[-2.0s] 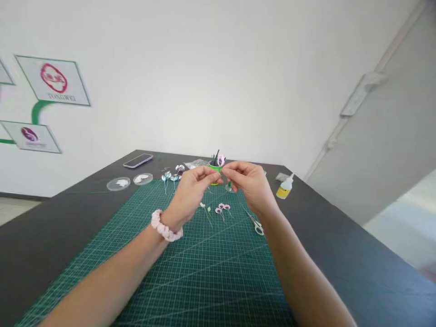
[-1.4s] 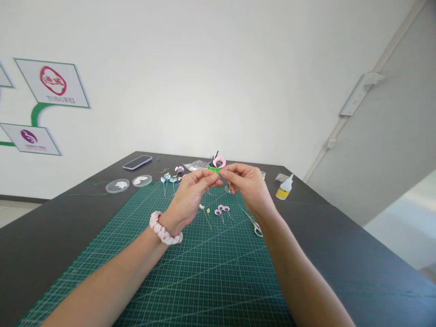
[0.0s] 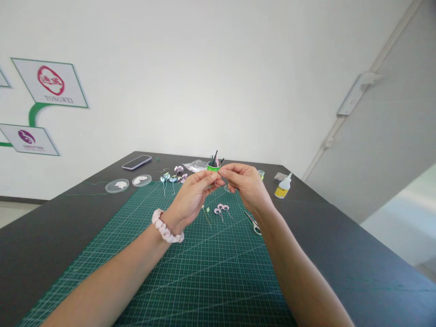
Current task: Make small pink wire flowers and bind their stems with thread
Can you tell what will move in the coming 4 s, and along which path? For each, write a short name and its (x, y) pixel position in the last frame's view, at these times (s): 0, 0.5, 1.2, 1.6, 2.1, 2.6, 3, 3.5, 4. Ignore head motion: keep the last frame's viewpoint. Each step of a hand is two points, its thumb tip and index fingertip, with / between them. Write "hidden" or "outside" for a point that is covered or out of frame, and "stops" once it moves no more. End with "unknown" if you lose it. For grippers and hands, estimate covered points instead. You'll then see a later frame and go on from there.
pink wire flower: (218, 163) (220, 163) (222, 164) (227, 160) stops
left hand: (220, 173)/(221, 181) (220, 174)/(221, 182) (220, 173)/(223, 182) (227, 171)/(230, 181) (233, 168)/(235, 178) (233, 168)/(235, 181) stops
right hand: (219, 170)/(219, 174) (218, 170)/(218, 174) (219, 169)/(219, 175) (224, 167)/(224, 172) (229, 166)/(227, 170) stops

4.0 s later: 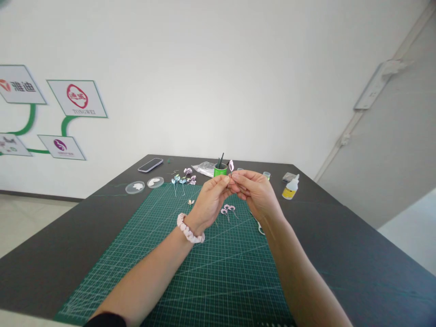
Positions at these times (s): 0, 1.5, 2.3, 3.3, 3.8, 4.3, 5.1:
left hand: (234, 174)/(237, 190) (234, 177)/(234, 192) (236, 183)/(233, 186) (232, 180)/(232, 183) stops

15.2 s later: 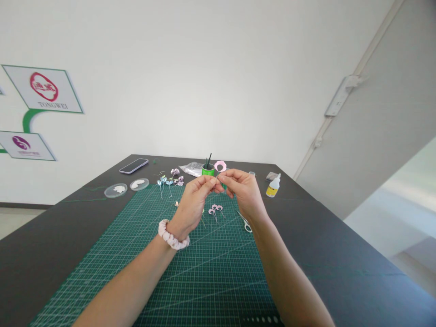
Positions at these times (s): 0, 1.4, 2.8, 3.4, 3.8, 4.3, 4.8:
left hand: (217, 179)/(221, 187) (219, 178)/(222, 189) (222, 181)/(217, 196) (220, 183)/(219, 184) stops

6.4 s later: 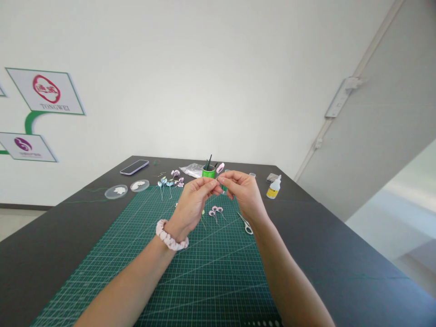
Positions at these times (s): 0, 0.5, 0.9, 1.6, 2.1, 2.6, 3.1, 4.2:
left hand: (219, 181)/(220, 187) (220, 181)/(220, 188) (220, 181)/(221, 190) (219, 180)/(220, 190) (220, 180)/(220, 192) (220, 179)/(220, 193) (219, 178)/(218, 195) (220, 179)/(217, 197)

